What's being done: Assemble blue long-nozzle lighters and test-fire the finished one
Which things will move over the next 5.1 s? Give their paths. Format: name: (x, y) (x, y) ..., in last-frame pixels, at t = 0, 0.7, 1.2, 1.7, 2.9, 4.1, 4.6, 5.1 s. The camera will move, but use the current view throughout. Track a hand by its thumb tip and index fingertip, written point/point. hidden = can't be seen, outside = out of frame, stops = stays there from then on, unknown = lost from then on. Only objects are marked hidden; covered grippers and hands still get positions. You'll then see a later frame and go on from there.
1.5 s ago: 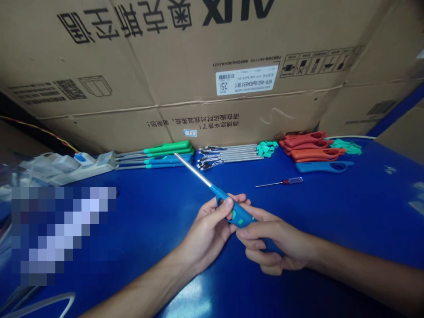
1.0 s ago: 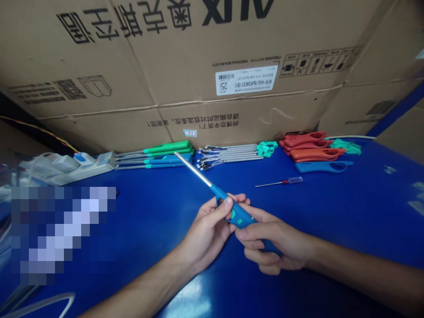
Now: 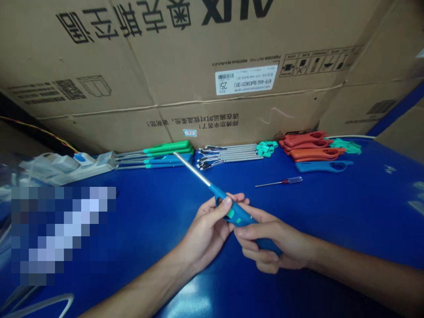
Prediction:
blue long-nozzle lighter: (230, 205) (227, 203) (268, 149) (298, 131) (258, 181) (253, 186) stops
small green plastic collar: hidden hidden hidden hidden (187, 178) (193, 185) (195, 187) (195, 188)
left hand: (233, 197)/(238, 199) (242, 201)/(242, 207) (243, 203)/(245, 199) unknown
right hand: (235, 233)/(219, 202) (244, 223)/(238, 209) (277, 173)/(273, 162) (300, 152)/(301, 138) (281, 189)/(274, 185) (278, 194)/(271, 192) stops

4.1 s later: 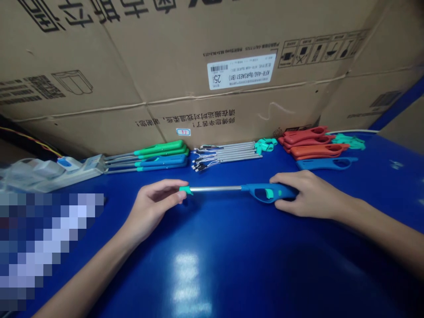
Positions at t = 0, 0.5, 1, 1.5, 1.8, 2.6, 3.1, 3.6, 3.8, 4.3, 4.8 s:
blue long-nozzle lighter: (252, 188) (252, 190) (252, 191) (253, 192) (252, 194) (247, 198) (236, 200) (230, 205) (227, 208) stops
small green plastic collar: (185, 190) (188, 192) (189, 193) (189, 196) (189, 198) (194, 206) (200, 201) (212, 208) (212, 209) (214, 210) (215, 212)
left hand: (187, 195)/(187, 184) (188, 197)/(186, 188) (190, 196)/(188, 190) (192, 197)/(189, 194) (194, 201)/(192, 197) (196, 210)/(199, 204) (196, 203)/(203, 197) (209, 210)/(214, 202) (210, 211)/(214, 204) (212, 212)/(215, 205) (214, 214)/(218, 209)
right hand: (280, 196)/(271, 194) (280, 197)/(272, 194) (279, 200)/(272, 197) (279, 202)/(270, 199) (279, 204)/(271, 201) (277, 205)/(268, 203) (262, 212)/(254, 204) (252, 219)/(246, 198) (249, 227)/(246, 200) (246, 229)/(245, 205) (245, 230)/(243, 206)

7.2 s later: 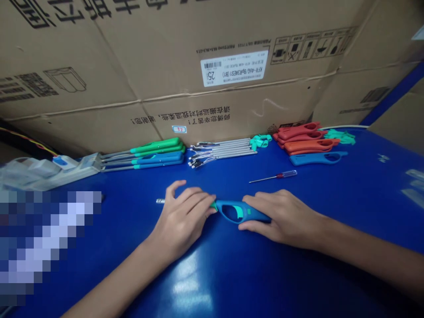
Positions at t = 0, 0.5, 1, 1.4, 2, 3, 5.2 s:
blue long-nozzle lighter: (223, 205) (220, 213) (219, 215) (220, 214) (224, 215) (210, 209) (200, 217)
small green plastic collar: (214, 206) (211, 215) (210, 216) (210, 215) hidden hidden (169, 216)
left hand: (212, 207)/(217, 201) (208, 210)/(212, 215) (208, 214)/(213, 218) (212, 216)/(217, 214) (208, 214)/(218, 218) (211, 218)/(216, 208) (221, 225)/(227, 213)
right hand: (240, 227)/(241, 208) (239, 235)/(241, 211) (237, 236)/(238, 213) (240, 234)/(240, 215) (248, 230)/(243, 213) (248, 221)/(240, 205) (367, 141)/(380, 149)

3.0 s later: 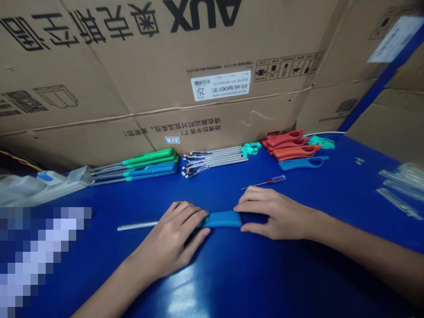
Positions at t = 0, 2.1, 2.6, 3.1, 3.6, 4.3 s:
blue long-nozzle lighter: (204, 220) (195, 228) stops
left hand: (206, 229)/(210, 218) (216, 235)/(222, 222) (216, 236)/(222, 222) (216, 236)/(222, 223) (214, 236)/(221, 222) (212, 240)/(218, 221)
right hand: (241, 229)/(233, 214) (345, 146)/(356, 153) (353, 160)/(358, 163) (347, 153)/(354, 158) (349, 160)/(353, 160) (349, 157)/(353, 156)

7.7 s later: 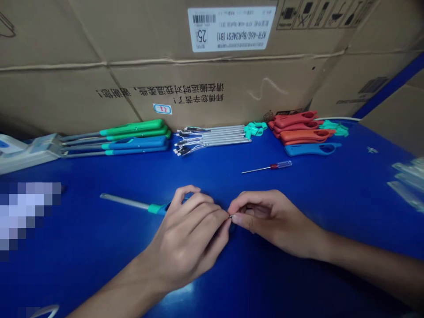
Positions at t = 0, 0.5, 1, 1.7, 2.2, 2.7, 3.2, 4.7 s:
screwdriver with purple and red handle: (272, 167) (271, 168) (264, 175) (280, 181) (281, 182) (282, 183) (276, 186) (270, 189)
left hand: (226, 223)/(230, 224) (222, 221)/(228, 226) (224, 216)/(230, 221) (230, 217)/(236, 220) (227, 218)/(236, 218) (233, 227)/(238, 226) (232, 229)/(239, 218) (230, 229)/(235, 222)
right hand: (230, 219)/(229, 218) (276, 171)/(267, 164) (271, 180)/(261, 173) (277, 172)/(287, 166) (276, 172)/(288, 168) (280, 177)/(289, 169) (283, 201)/(287, 175) (272, 192)/(276, 176)

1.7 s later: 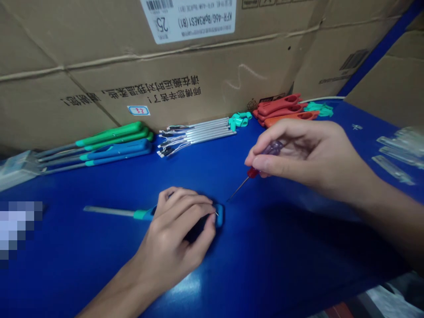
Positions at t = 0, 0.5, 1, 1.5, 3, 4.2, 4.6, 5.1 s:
small green plastic collar: (140, 215) (141, 214) (141, 215) (140, 219) (138, 220) (139, 226) stops
screwdriver with purple and red handle: (253, 172) (255, 173) (256, 175) (247, 179) (240, 184) (238, 185) (238, 185) (235, 189)
left hand: (213, 215)/(219, 217) (211, 216)/(219, 215) (218, 224)/(222, 222) (218, 226)/(224, 214) (216, 226)/(221, 219) (222, 226)/(226, 213) (223, 231)/(227, 219) (224, 232)/(228, 219)
right hand: (247, 164)/(258, 156) (247, 164)/(259, 159) (250, 169)/(260, 159) (255, 194)/(255, 166) (243, 186)/(245, 169) (244, 188)/(244, 168) (241, 193)/(235, 164) (229, 209)/(224, 200)

